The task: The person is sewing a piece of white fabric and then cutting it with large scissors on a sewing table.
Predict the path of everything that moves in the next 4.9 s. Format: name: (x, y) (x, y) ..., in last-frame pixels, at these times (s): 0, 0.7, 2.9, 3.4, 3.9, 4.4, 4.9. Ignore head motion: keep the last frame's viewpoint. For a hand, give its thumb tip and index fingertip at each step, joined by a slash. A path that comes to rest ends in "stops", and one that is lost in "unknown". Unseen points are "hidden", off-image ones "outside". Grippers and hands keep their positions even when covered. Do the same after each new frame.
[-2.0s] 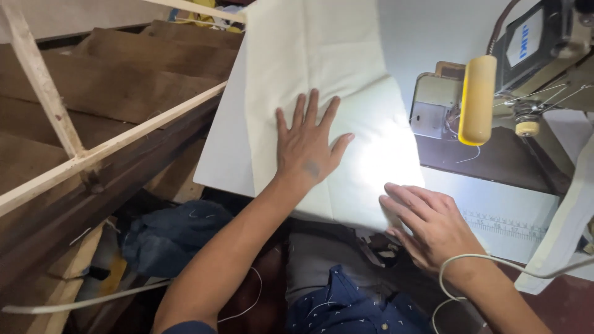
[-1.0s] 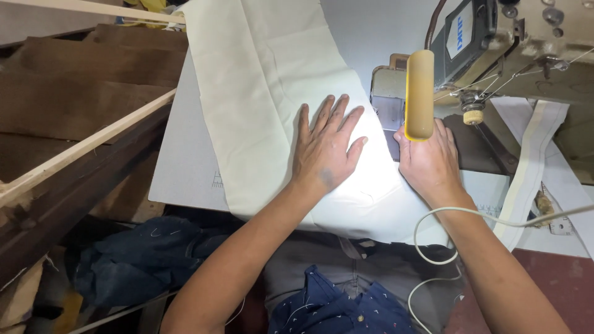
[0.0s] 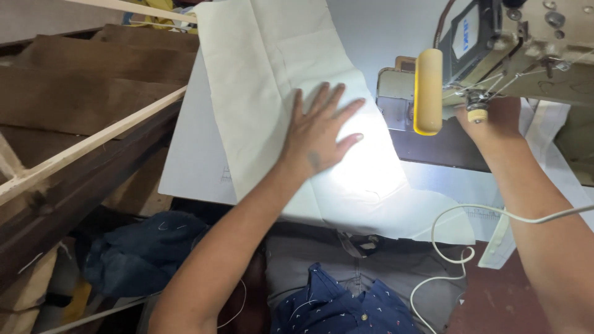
large cream fabric panel: (302, 125) (330, 135) (285, 162) (296, 142) (313, 120) (303, 120) (306, 117)
white pointed placket pattern strip: (560, 172) (560, 172) (560, 172) (560, 172) (560, 172) (560, 172) (556, 158)
long narrow cream fabric strip: (529, 172) (579, 158) stops
left hand: (362, 136)/(364, 102) (337, 116)/(325, 79) (303, 173)/(294, 135) (358, 107)/(345, 73) (389, 97)/(400, 101) (385, 53)/(392, 42) (362, 125)/(377, 95)
right hand: (471, 100)/(472, 86) (419, 192)/(422, 161) unknown

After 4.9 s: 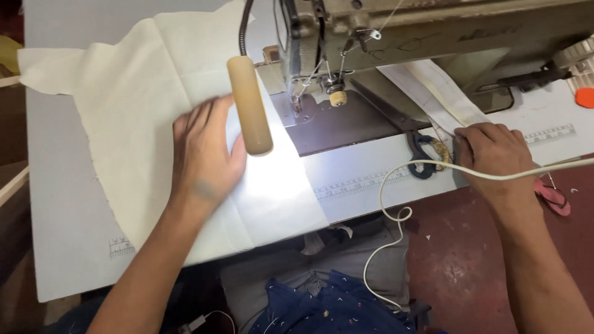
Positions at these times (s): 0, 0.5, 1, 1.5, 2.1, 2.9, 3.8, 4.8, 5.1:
large cream fabric panel: (186, 144) (189, 148) (189, 148) (189, 148) (189, 148) (205, 138) (210, 138) hidden hidden
white pointed placket pattern strip: (429, 104) (390, 144) (323, 192) (247, 232) (257, 179) (253, 170) (253, 138) (236, 150) (234, 139)
left hand: (238, 137)/(238, 101) (377, 156)/(360, 139) (303, 211)/(314, 197) (221, 245)/(229, 214) (238, 150)/(218, 123) (104, 39)/outside (199, 44)/(169, 29) unknown
right hand: (465, 140)/(463, 131) (426, 158)/(419, 153) (378, 201)/(370, 187) outside/(271, 318) (289, 263)/(264, 261) (311, 254)/(292, 237) (293, 241)/(276, 231) (295, 243)/(286, 227) (300, 227)/(292, 209)

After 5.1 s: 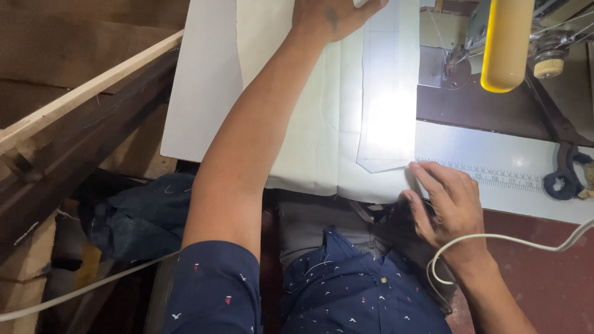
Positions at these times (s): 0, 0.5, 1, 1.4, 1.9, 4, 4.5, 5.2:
large cream fabric panel: hidden (325, 56) (326, 56) (325, 64) (335, 59) hidden (333, 53) (325, 70)
white pointed placket pattern strip: (390, 74) (390, 65) (390, 65) (391, 65) (395, 66) (392, 70) (389, 65) (389, 98)
right hand: (408, 189)/(414, 168) (395, 196)/(399, 173) (394, 200)/(399, 174) (396, 202)/(401, 175) (399, 200)/(405, 176) (397, 201)/(403, 177) (394, 207)/(400, 176) (450, 163)/(458, 134)

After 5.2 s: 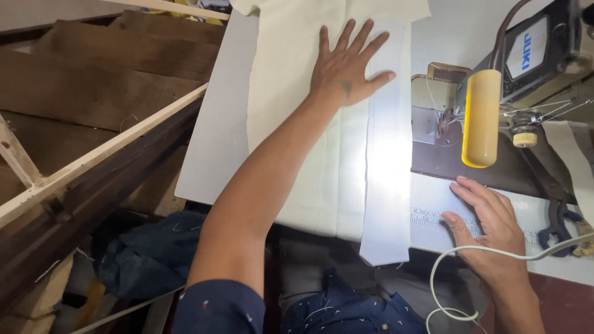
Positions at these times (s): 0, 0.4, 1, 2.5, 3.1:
large cream fabric panel: (329, 125) (327, 160) (339, 172) (352, 166) (350, 163)
white pointed placket pattern strip: (388, 148) (399, 180) (418, 195) (433, 197) (432, 195)
left hand: (394, 72)/(385, 32) (406, 154)/(394, 106) (424, 191)/(415, 139) (439, 191)/(429, 140) (439, 189)/(428, 137)
right hand: (447, 214)/(453, 186) (449, 206)/(459, 184) (437, 173)/(447, 153) (467, 150)/(480, 121) (465, 149)/(480, 122)

